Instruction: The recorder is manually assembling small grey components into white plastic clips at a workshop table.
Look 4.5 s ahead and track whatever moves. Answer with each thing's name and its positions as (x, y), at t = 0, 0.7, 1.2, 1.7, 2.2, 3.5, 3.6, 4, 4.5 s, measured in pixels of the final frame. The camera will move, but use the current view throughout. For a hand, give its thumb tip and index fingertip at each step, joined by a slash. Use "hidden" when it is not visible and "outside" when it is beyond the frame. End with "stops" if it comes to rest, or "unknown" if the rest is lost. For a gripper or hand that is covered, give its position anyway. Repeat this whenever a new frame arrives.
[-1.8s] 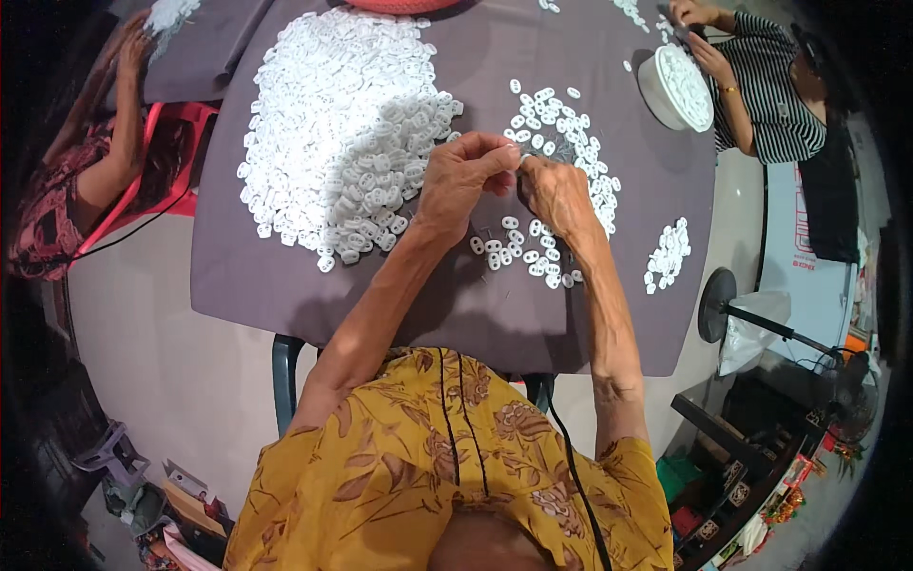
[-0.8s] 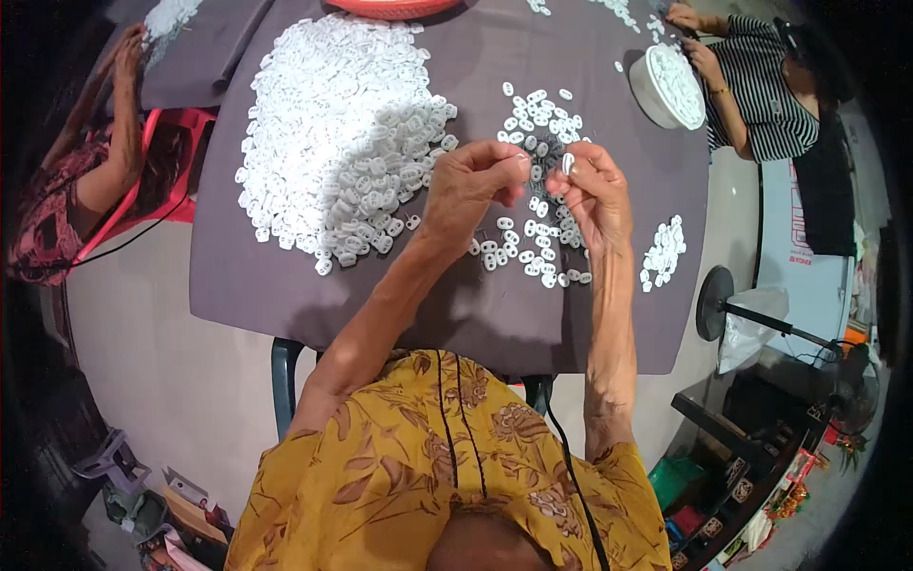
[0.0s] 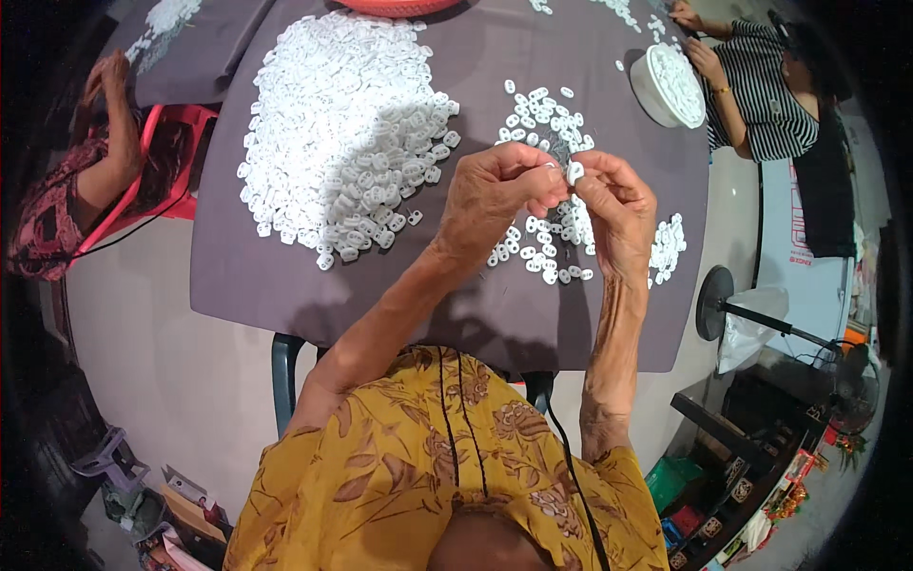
right hand: (583, 181)/(578, 160) (570, 193)/(574, 179) (588, 185)/(586, 163) (586, 181)/(583, 157) (583, 181)/(583, 156) (574, 182)/(570, 163) (574, 181)/(570, 163) (551, 187)/(563, 157) (549, 192)/(560, 166)

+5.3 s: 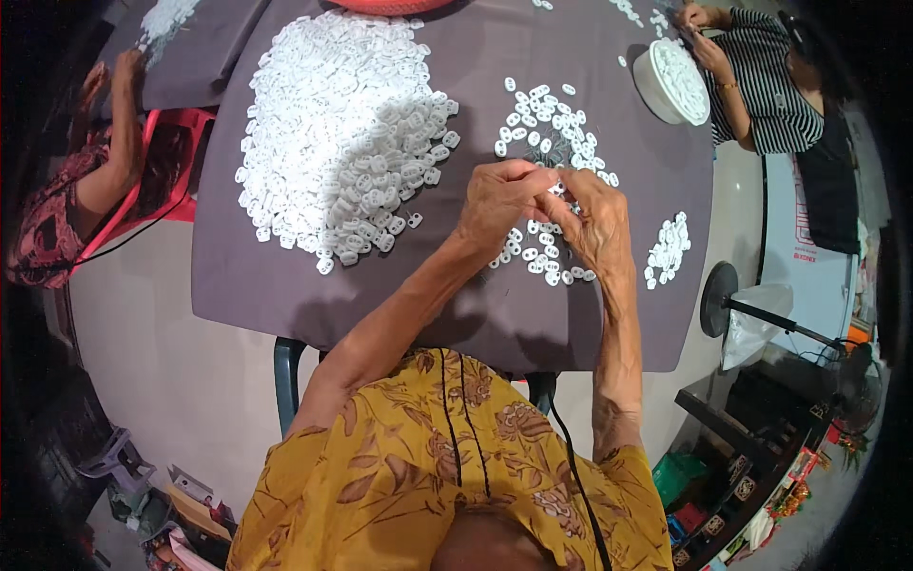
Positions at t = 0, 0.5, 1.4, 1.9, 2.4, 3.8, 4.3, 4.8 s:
white oval plastic clip: hidden hidden hidden hidden hidden (549, 215) (587, 177) (585, 174)
small grey wire spring: hidden hidden hidden hidden hidden (523, 160) (568, 190) (569, 189)
left hand: (552, 174)/(556, 185) (551, 180)/(554, 191) (551, 184)/(554, 196) (550, 181)/(554, 194) (544, 193)/(548, 191) (518, 158)/(519, 162) (561, 189)/(562, 188) (562, 189)/(566, 190)
right hand: (545, 196)/(558, 178) (550, 202)/(558, 191) (547, 203)/(561, 199) (551, 199)/(556, 188) (561, 195)/(558, 193) (556, 214)/(557, 205) (600, 183)/(593, 171) (598, 179)/(592, 165)

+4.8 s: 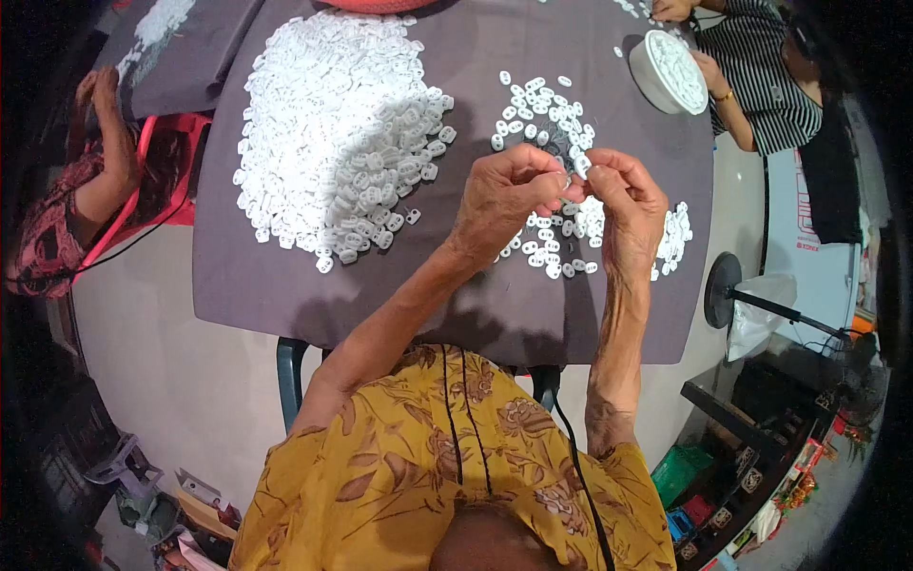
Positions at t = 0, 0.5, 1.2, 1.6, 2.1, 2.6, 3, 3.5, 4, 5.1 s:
white oval plastic clip: (582, 166) (577, 164) (578, 168) (576, 171) (575, 170) (570, 174) (565, 171) (565, 179) (568, 188) (562, 194)
right hand: (595, 170)/(589, 156) (589, 171)/(585, 154) (591, 174)/(586, 157) (590, 178)/(584, 162) (588, 176)/(582, 161) (581, 179)/(576, 165) (565, 184)/(572, 164) (551, 190)/(568, 170) (558, 189)/(569, 172) (554, 199)/(564, 191)

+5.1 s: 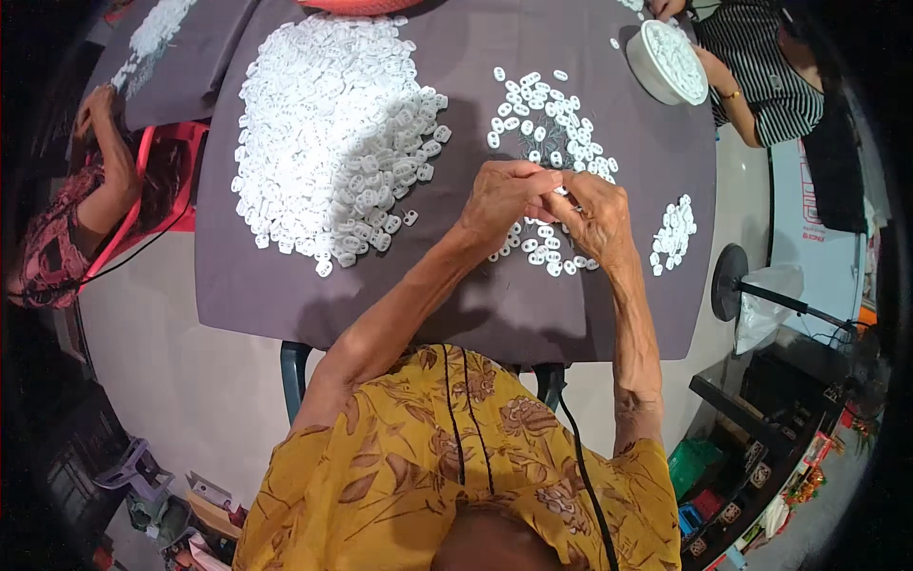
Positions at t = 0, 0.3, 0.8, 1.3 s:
right hand: (551, 195)/(561, 187) (550, 196)/(557, 180) (567, 192)/(562, 188) (571, 190)/(563, 187)

